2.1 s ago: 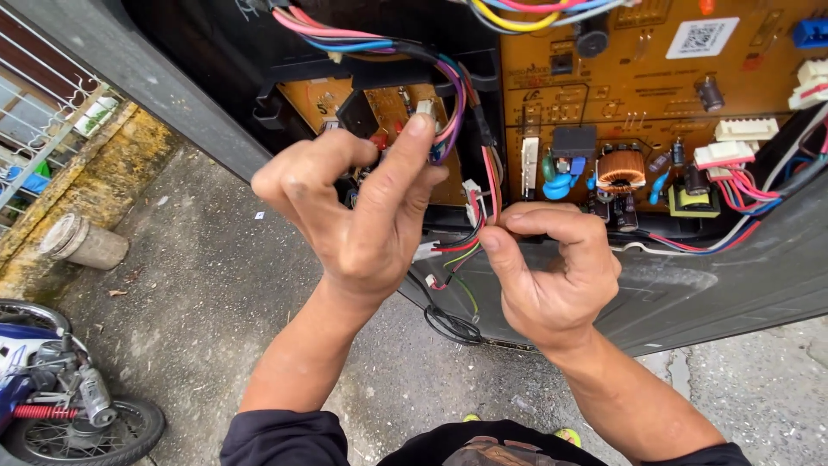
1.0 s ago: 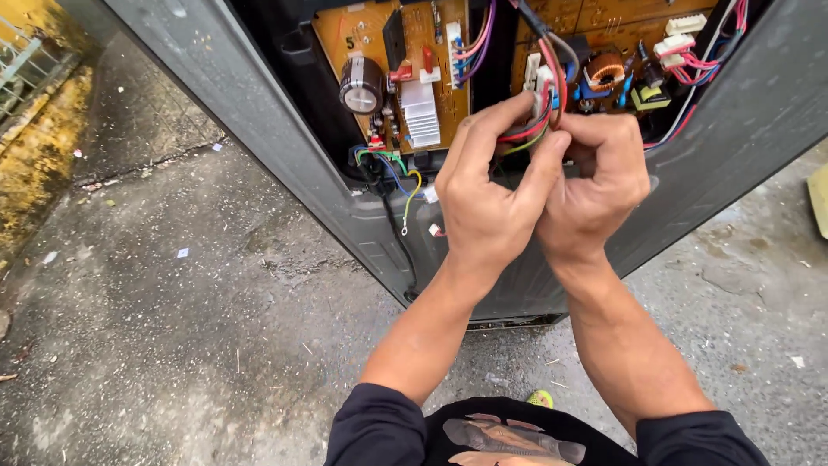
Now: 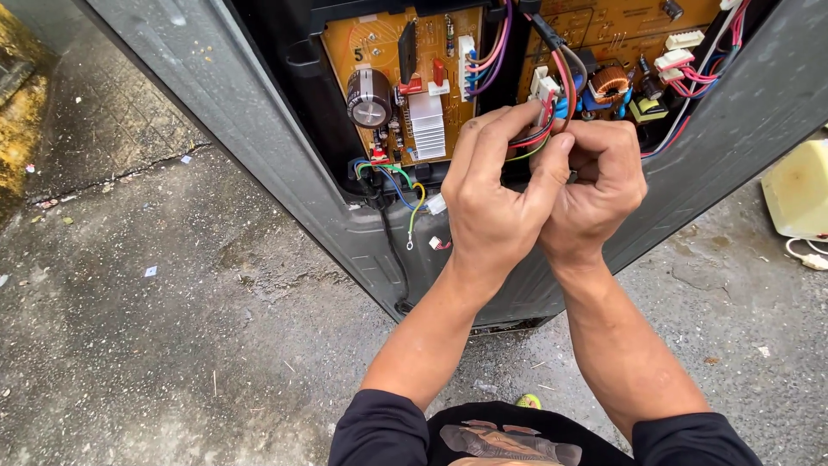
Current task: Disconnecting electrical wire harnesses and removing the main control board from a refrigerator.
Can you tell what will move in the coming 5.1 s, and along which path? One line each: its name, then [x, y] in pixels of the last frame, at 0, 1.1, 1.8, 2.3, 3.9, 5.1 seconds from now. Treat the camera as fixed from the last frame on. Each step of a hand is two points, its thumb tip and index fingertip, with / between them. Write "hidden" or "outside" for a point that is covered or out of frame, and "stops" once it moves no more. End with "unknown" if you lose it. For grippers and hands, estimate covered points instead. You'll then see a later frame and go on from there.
red, black and green wire harness with white plugs: [551, 114] [564, 118] [573, 125] [562, 123] [511, 131] [541, 111]
left hand: [557, 138]/[534, 106] [515, 167]/[491, 124] [510, 174]/[494, 135] [508, 183]/[490, 147] [452, 225]/[468, 205] [525, 322]/[519, 313]
right hand: [560, 131]/[560, 137] [559, 128]/[566, 108] [546, 112]/[564, 129] [539, 122]/[563, 118] [573, 218]/[577, 209] unknown

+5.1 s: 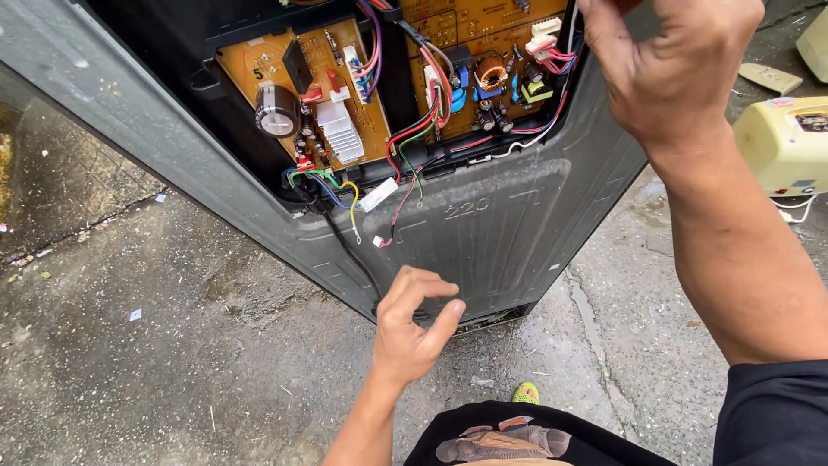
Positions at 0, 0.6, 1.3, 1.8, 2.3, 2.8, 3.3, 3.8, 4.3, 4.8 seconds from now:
left hand: [458, 300]/[453, 293] [468, 303]/[466, 297] [488, 282]/[484, 276] [528, 165]/[519, 72] [503, 116]/[513, 64] [505, 110]/[514, 64] [506, 108]/[515, 59] [502, 102]/[510, 65] [503, 103]/[512, 63] [505, 107]/[513, 70]

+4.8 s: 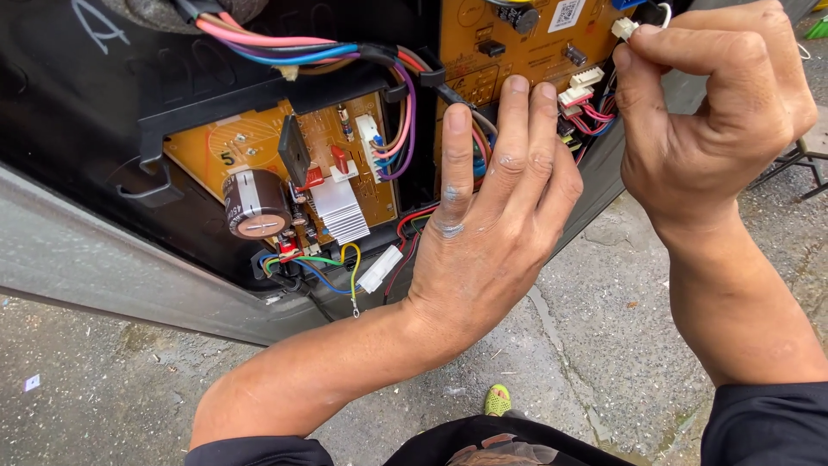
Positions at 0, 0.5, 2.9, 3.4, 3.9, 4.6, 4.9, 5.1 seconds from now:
white wire with small white plug: [626, 28] [620, 27] hidden hidden hidden [606, 22] [627, 28] [623, 27]
left hand: [546, 181]/[552, 137] [545, 182]/[552, 138] [502, 392]/[474, 368] [533, 390]/[506, 365] [529, 383]/[500, 360] [551, 332]/[523, 294] [544, 197]/[573, 113] [548, 178]/[578, 73]

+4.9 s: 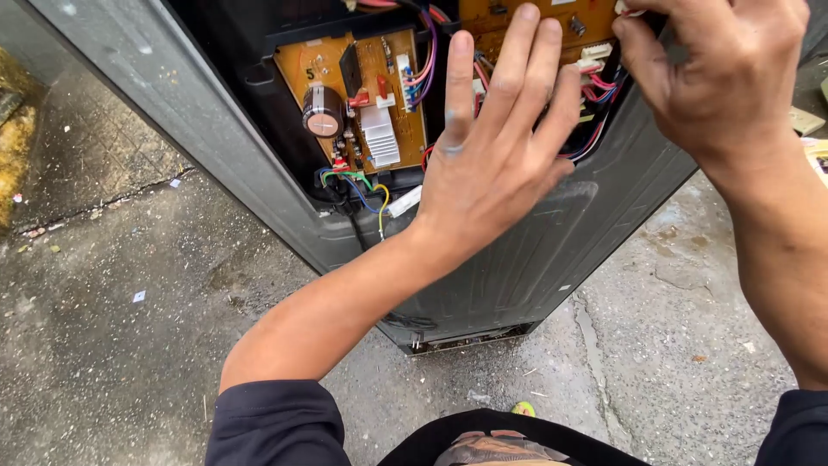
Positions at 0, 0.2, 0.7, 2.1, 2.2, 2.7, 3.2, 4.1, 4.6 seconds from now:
red, black and green wire harness with white plugs: [479, 85] [479, 85] [479, 85] [479, 85] [479, 85] [479, 85] [479, 85] [478, 127] [454, 125]
white wire with small white plug: [626, 8] [624, 8] [627, 8] [615, 69] stops
left hand: [552, 158]/[567, 72] [561, 144]/[581, 43] [559, 142]/[586, 36] [520, 213]/[516, 189] [522, 212]/[515, 190] [545, 113]/[548, 85] [490, 173]/[484, 166] [436, 168]/[430, 143] [444, 168]/[448, 115]
right hand: [626, 7]/[636, 2] [627, 5]/[640, 8] [633, 2]/[651, 13] [527, 175]/[533, 154] [531, 175]/[535, 151] [531, 179]/[539, 153] [526, 183]/[532, 153] [475, 133]/[510, 123] [472, 113]/[496, 129]

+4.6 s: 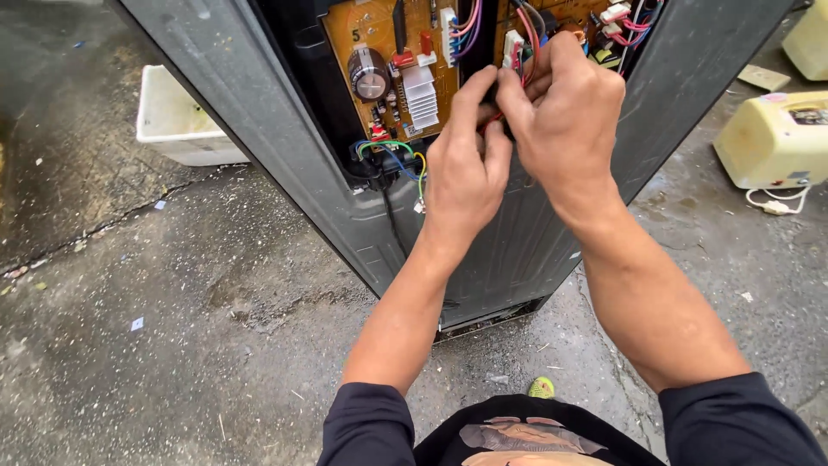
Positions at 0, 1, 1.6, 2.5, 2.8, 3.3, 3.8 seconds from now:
red, black and green wire harness with white plugs: [519, 65] [523, 58] [529, 54] [536, 67] [542, 63] stops
left hand: [489, 124]/[492, 68] [494, 109]/[503, 44] [471, 93]/[496, 59] [477, 79]/[506, 40] [480, 81]/[512, 37] [481, 69]/[529, 22] [482, 66]/[525, 25]
right hand: [509, 67]/[535, 80] [515, 62]/[538, 93] [515, 74]/[537, 86] [525, 76]/[551, 99] [530, 77]/[554, 97] [530, 71]/[554, 81] [530, 68]/[551, 92]

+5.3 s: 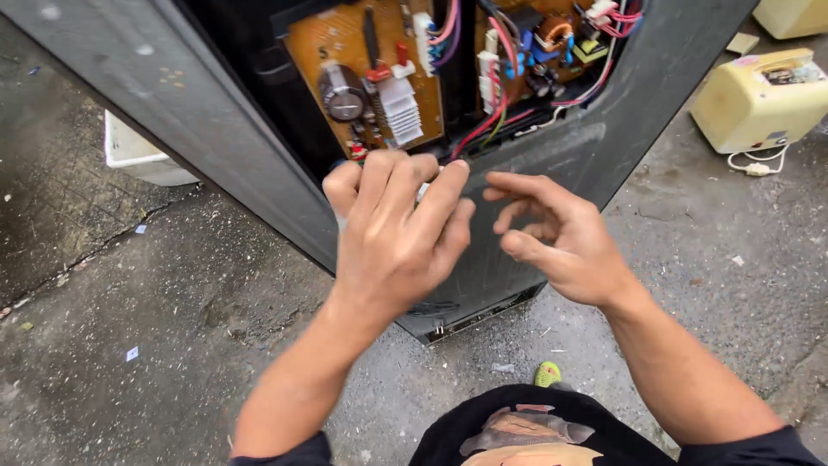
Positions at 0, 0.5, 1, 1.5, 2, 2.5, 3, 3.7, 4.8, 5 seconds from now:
red, black and green wire harness with white plugs: [495, 97] [498, 99] [441, 96] [433, 99] [469, 106] [475, 71] stops
pink wire harness with white plug: [608, 16] [608, 16] [603, 18] [666, 30] [620, 36] stops
left hand: [467, 195]/[459, 169] [581, 160]/[568, 131] [511, 136]/[497, 119] [501, 140]/[482, 125] [556, 157]/[538, 143] outside [551, 68]/[541, 67] [500, 73]/[487, 82] [486, 80]/[478, 87] [486, 79]/[479, 88]
right hand: [504, 237]/[498, 178] [620, 108]/[632, 100] [614, 37]/[626, 3] [678, 32]/[674, 4] [580, 122]/[579, 109] [536, 150]/[553, 103] [527, 169]/[544, 107] [521, 165]/[538, 109] [524, 169]/[528, 112] [523, 172]/[529, 112]

